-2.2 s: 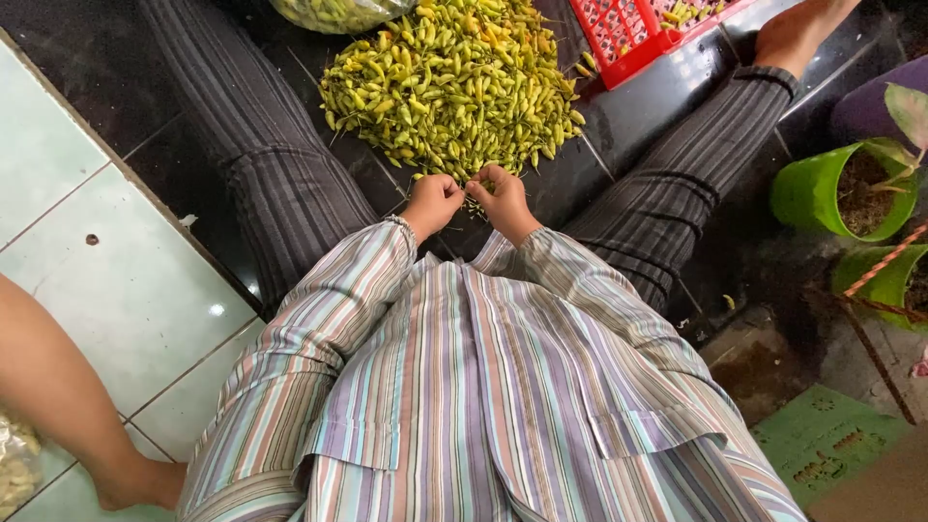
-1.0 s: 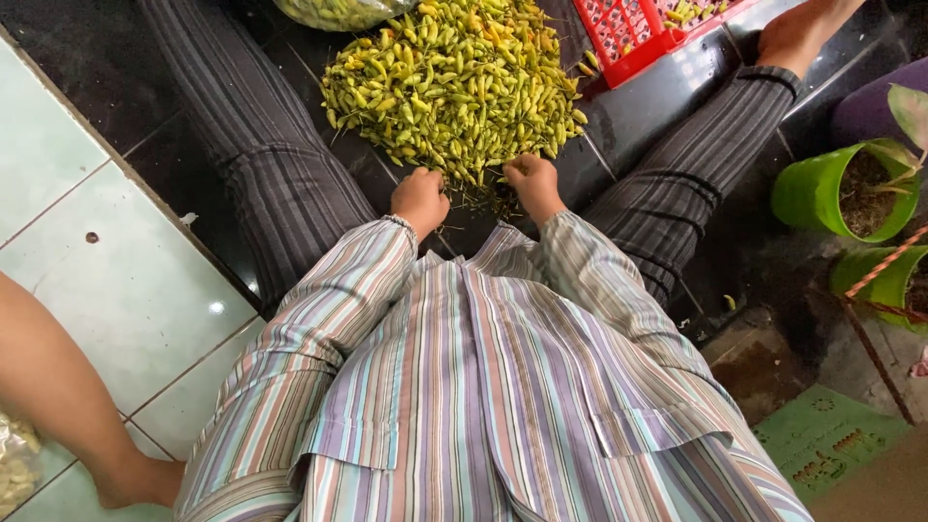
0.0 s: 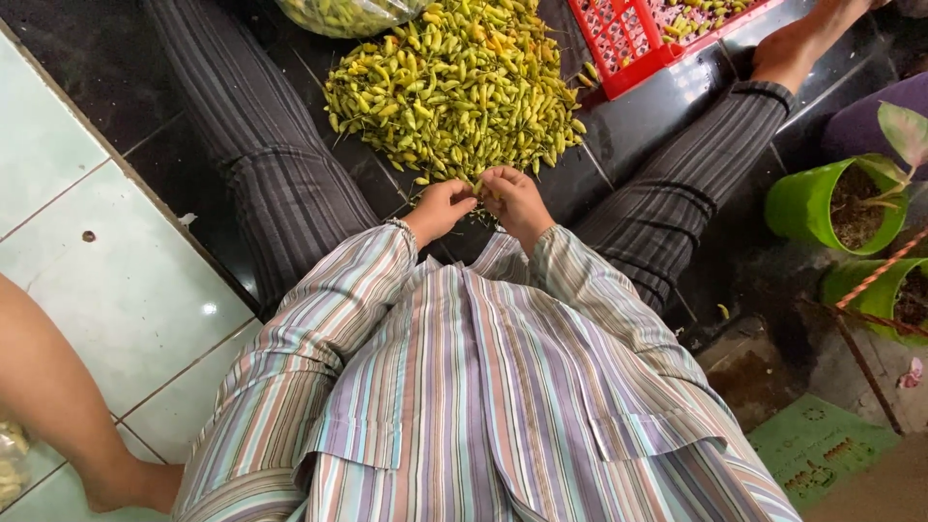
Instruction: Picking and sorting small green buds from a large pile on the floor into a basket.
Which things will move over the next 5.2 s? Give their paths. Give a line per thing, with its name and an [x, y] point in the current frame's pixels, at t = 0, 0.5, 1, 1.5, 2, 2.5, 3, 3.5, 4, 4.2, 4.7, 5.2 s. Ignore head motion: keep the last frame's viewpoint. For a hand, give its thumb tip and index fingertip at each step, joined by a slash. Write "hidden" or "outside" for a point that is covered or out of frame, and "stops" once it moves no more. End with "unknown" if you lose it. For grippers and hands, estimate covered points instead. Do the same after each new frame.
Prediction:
left hand: [474, 200]/[474, 196] [469, 203]/[475, 210] [452, 198]/[452, 207] [448, 195]/[439, 189] [450, 195]/[442, 188] [456, 196]/[447, 188] [471, 208]/[472, 210] [463, 214]/[459, 220] [450, 212]/[436, 216] [452, 209]/[440, 214] [468, 204]/[467, 201] [465, 201]/[460, 205]
right hand: [485, 175]/[484, 177] [468, 191]/[469, 188] [499, 169]/[496, 175] [603, 82]/[595, 89] [546, 145]/[548, 145] [533, 174]/[545, 155] [480, 207]/[482, 200] [476, 217]/[479, 213] [484, 183]/[492, 181] [491, 178]/[495, 169] [477, 191]/[478, 193] [470, 191]/[477, 199]

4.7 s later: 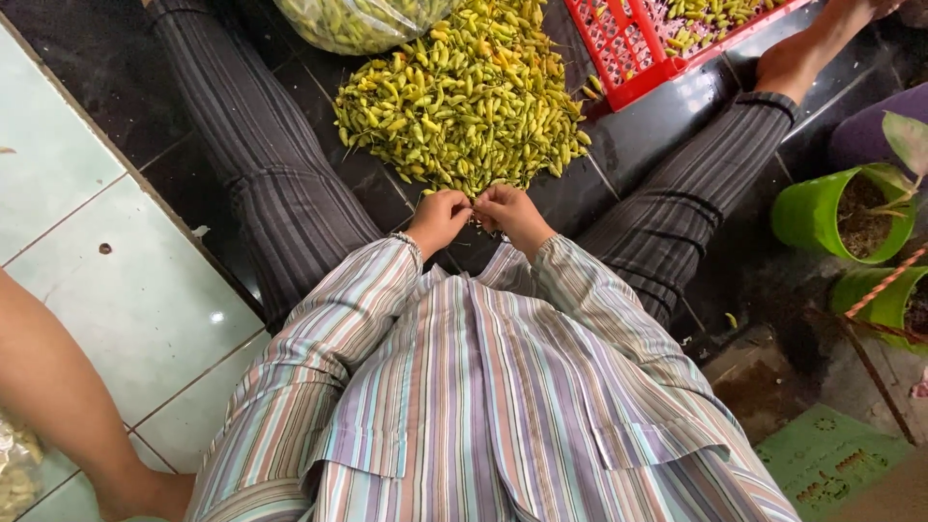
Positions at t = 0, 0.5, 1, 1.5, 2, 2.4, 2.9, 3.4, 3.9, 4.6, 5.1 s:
left hand: [468, 213]/[467, 210] [465, 211]/[460, 215] [466, 203]/[463, 206] [461, 204]/[455, 209] [462, 201]/[459, 205] [467, 202]/[466, 203] [450, 211]/[455, 208] [455, 209]/[449, 202] [460, 211]/[458, 205] [462, 215]/[459, 206] [471, 205]/[465, 201]
right hand: [477, 202]/[478, 203] [470, 201]/[477, 209] [474, 201]/[473, 201] [472, 197]/[476, 206] [474, 193]/[475, 207] [474, 192]/[474, 211] [505, 175]/[497, 178] [489, 192]/[500, 200] [509, 183]/[499, 180] [505, 197]/[505, 207] [496, 171]/[491, 178]

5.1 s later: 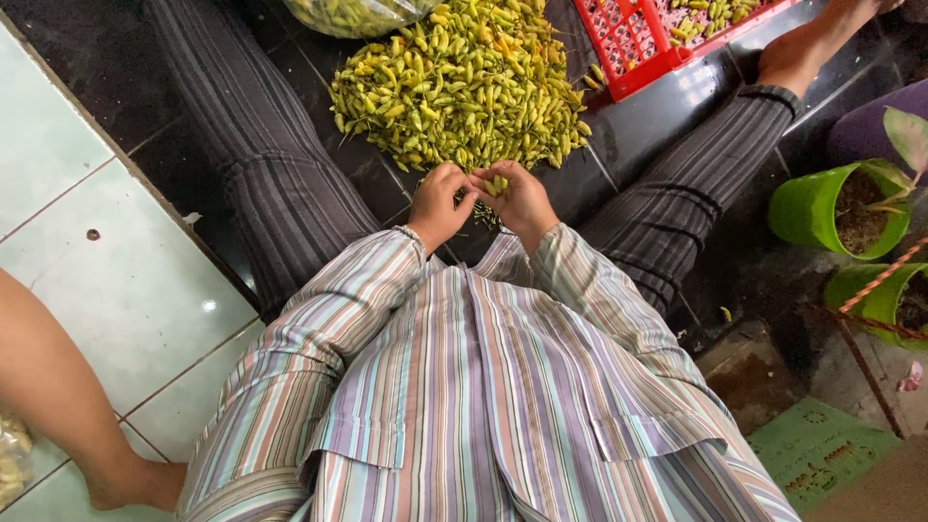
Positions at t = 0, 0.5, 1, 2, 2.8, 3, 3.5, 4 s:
handful of green chili peppers: [493, 186] [475, 185] [472, 182] hidden hidden hidden hidden hidden
left hand: [474, 196]/[468, 192] [477, 200]/[463, 201] [468, 197]/[462, 199] [462, 193]/[460, 200] [459, 190]/[454, 194] [457, 189]/[448, 196] [443, 193]/[439, 189] [459, 204]/[457, 192]
right hand: [501, 163]/[495, 170] [514, 155]/[457, 164] [470, 184]/[472, 186] [467, 177]/[475, 181] [468, 184]/[466, 187] [465, 188]/[467, 186] [487, 181]/[486, 180] [485, 193]/[490, 196]

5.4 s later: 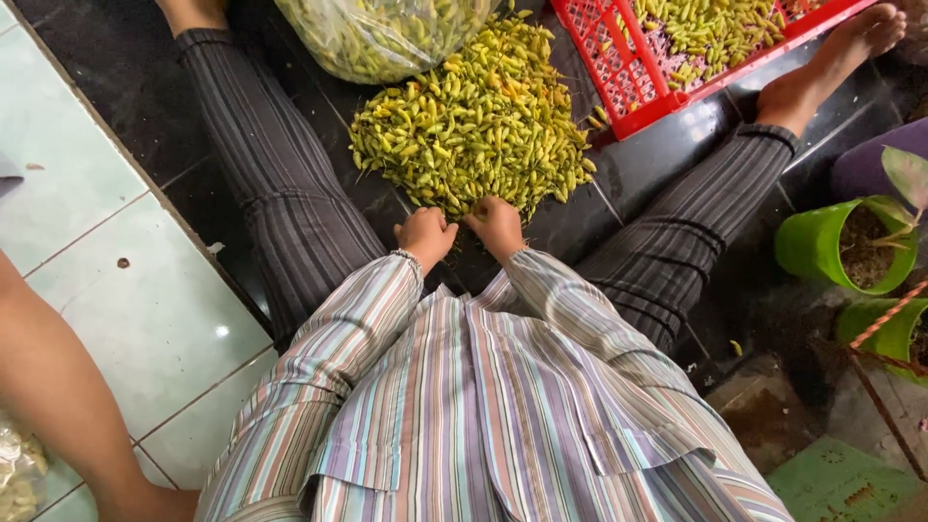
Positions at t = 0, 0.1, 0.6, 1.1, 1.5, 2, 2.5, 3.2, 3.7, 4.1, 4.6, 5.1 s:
small pale green chili pepper: hidden hidden hidden hidden hidden hidden hidden hidden [503, 212] [480, 238] hidden hidden
left hand: [452, 227]/[442, 232] [451, 228]/[441, 233] [470, 227]/[475, 203] [467, 239]/[465, 238] [447, 227]/[444, 234] [443, 222]/[432, 227] [441, 224]/[427, 231] [442, 246]/[431, 246] [467, 247]/[464, 245] [470, 243]/[467, 248] [462, 251]/[457, 255] [443, 231]/[436, 222]
right hand: [468, 216]/[479, 216] [467, 216]/[479, 218] [479, 231]/[479, 233] [475, 237]/[475, 236] [495, 220]/[490, 216] [470, 226]/[475, 226] [664, 97]/[674, 104] [497, 204]/[502, 202] [502, 218]/[505, 214] [474, 241]/[475, 235] [473, 249]/[475, 245] [511, 200]/[510, 199]

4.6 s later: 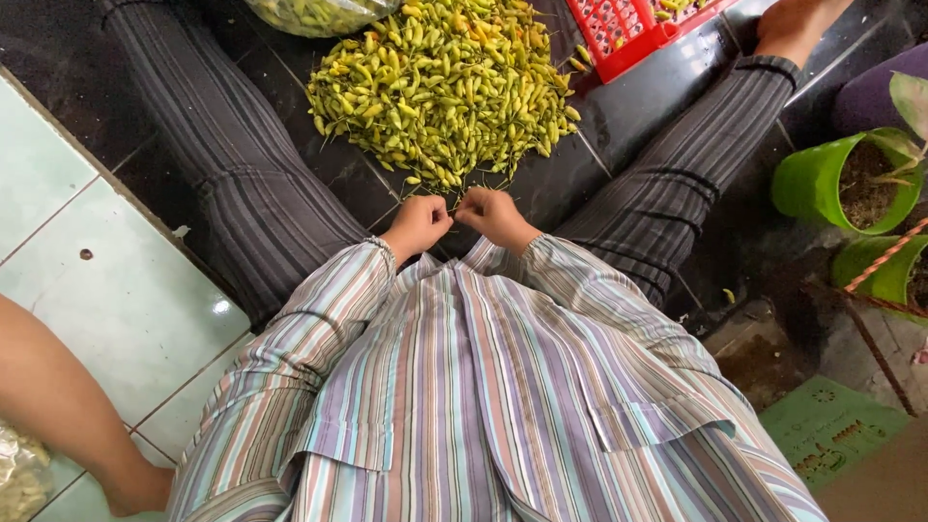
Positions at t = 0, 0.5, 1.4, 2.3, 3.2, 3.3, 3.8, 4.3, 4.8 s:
left hand: [448, 222]/[442, 226] [426, 202]/[418, 193] [451, 200]/[450, 199] [450, 206]/[446, 210] [435, 198]/[430, 196] [437, 197]/[432, 194] [455, 194]/[456, 186] [454, 193]/[454, 190] [449, 194]/[446, 204]
right hand: [459, 219]/[461, 215] [496, 165]/[495, 163] [459, 205]/[461, 200] [455, 205]/[459, 216] [513, 155]/[519, 159] [512, 160]/[519, 160] [461, 194]/[460, 195] [468, 181]/[469, 197] [458, 194]/[459, 202]

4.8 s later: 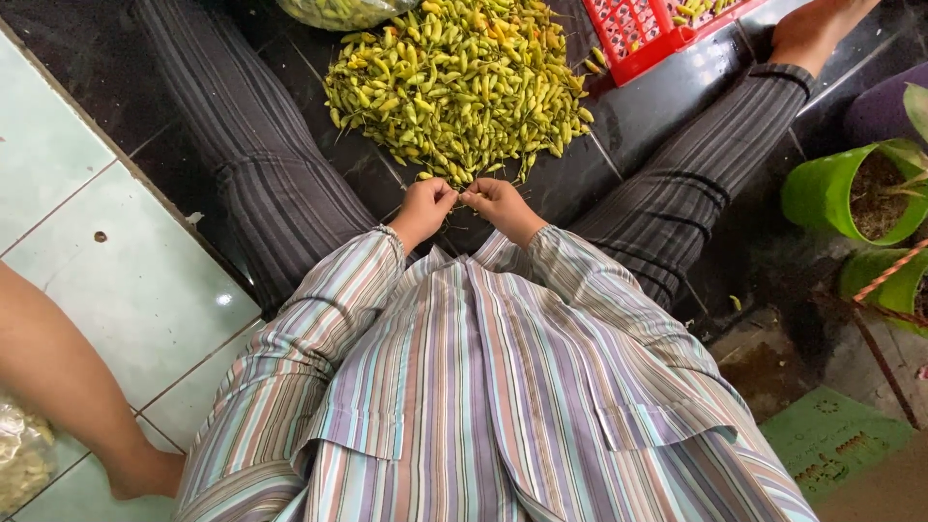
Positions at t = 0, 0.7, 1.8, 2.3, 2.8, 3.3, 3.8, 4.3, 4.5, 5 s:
left hand: [454, 194]/[451, 204] [444, 199]/[435, 195] [456, 206]/[458, 212] [442, 200]/[432, 196] [423, 173]/[415, 175] [430, 176]/[422, 180] [432, 180]/[425, 184] [460, 194]/[457, 189] [452, 193]/[452, 190] [447, 200]/[444, 206]
right hand: [464, 195]/[465, 203] [467, 162]/[472, 171] [459, 201]/[464, 199] [465, 177]/[464, 174] [454, 193]/[452, 194] [457, 201]/[454, 200] [457, 174]/[465, 170] [458, 172]/[462, 179] [453, 180]/[459, 184] [486, 166]/[489, 165]

